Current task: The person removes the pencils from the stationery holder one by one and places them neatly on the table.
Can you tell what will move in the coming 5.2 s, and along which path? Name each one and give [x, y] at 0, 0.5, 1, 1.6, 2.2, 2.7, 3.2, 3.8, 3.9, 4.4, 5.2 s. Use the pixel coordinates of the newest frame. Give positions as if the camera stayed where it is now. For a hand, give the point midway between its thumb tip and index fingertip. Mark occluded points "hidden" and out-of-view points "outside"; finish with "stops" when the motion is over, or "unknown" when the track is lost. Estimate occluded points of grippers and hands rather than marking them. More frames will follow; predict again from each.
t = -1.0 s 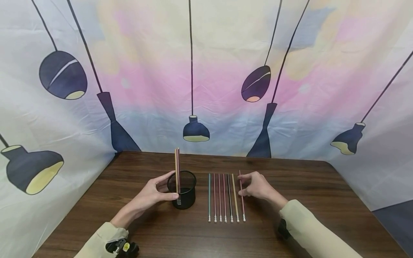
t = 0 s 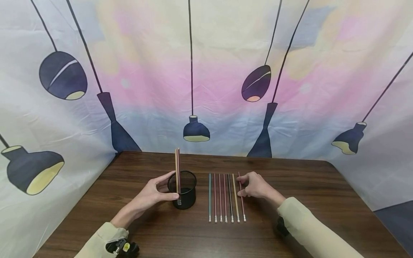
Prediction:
red pencil: [242, 197] [240, 198] [241, 198] [241, 198] [238, 181] stops
right hand: [232, 188] [232, 189] [232, 190] [233, 190] [234, 188] [225, 183] [208, 178] [185, 174] [181, 175] [173, 174] [176, 172]

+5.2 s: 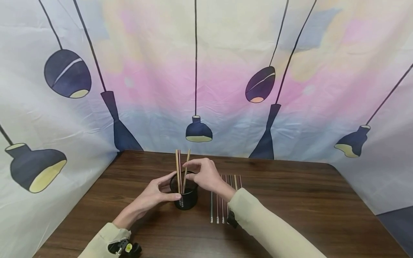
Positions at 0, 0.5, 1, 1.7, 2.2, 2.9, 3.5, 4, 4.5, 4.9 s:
yellow pencil: [186, 176] [186, 176] [186, 177] [190, 171] [193, 165] [196, 157] [210, 159] [235, 174] [248, 185] [252, 190]
right hand: [178, 172] [178, 172] [179, 172] [182, 166] [186, 158] [189, 150] [204, 151] [229, 166] [242, 176] [245, 181]

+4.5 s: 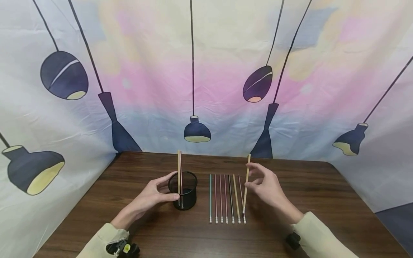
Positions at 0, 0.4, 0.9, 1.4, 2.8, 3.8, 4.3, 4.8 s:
yellow pencil: [247, 184] [250, 190] [249, 194] [248, 197] [248, 198] [248, 198] [247, 198] [250, 207]
right hand: [241, 175] [244, 181] [243, 186] [241, 190] [239, 191] stops

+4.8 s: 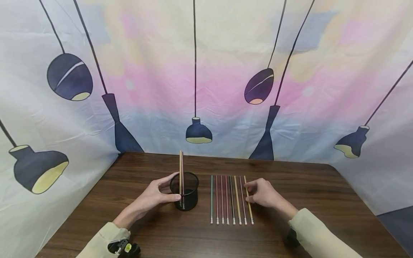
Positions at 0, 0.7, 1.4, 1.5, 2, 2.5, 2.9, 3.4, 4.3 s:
right hand: [240, 194] [229, 188] [208, 183] [205, 182] [187, 177] [176, 173] [175, 173] [175, 169] [174, 168]

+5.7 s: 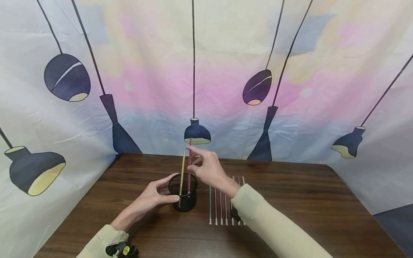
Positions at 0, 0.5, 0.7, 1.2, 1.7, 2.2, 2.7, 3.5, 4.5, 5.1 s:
red pencil: [190, 168] [193, 161] [194, 159] [206, 158] [230, 169] [247, 178] [256, 187] [255, 197] stops
right hand: [180, 157] [184, 151] [186, 149] [197, 147] [221, 158] [239, 167] [248, 175] [247, 187] [244, 190] [244, 190]

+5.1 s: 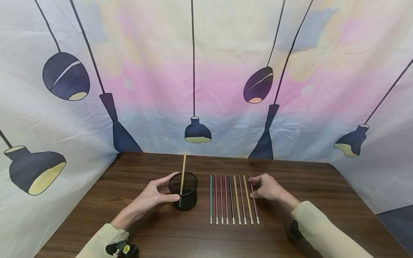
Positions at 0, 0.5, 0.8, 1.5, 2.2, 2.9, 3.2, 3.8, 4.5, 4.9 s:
right hand: [245, 189] [245, 190] [245, 191] [246, 192] [246, 190] [232, 183] [216, 181] [186, 175] [175, 173] [173, 173]

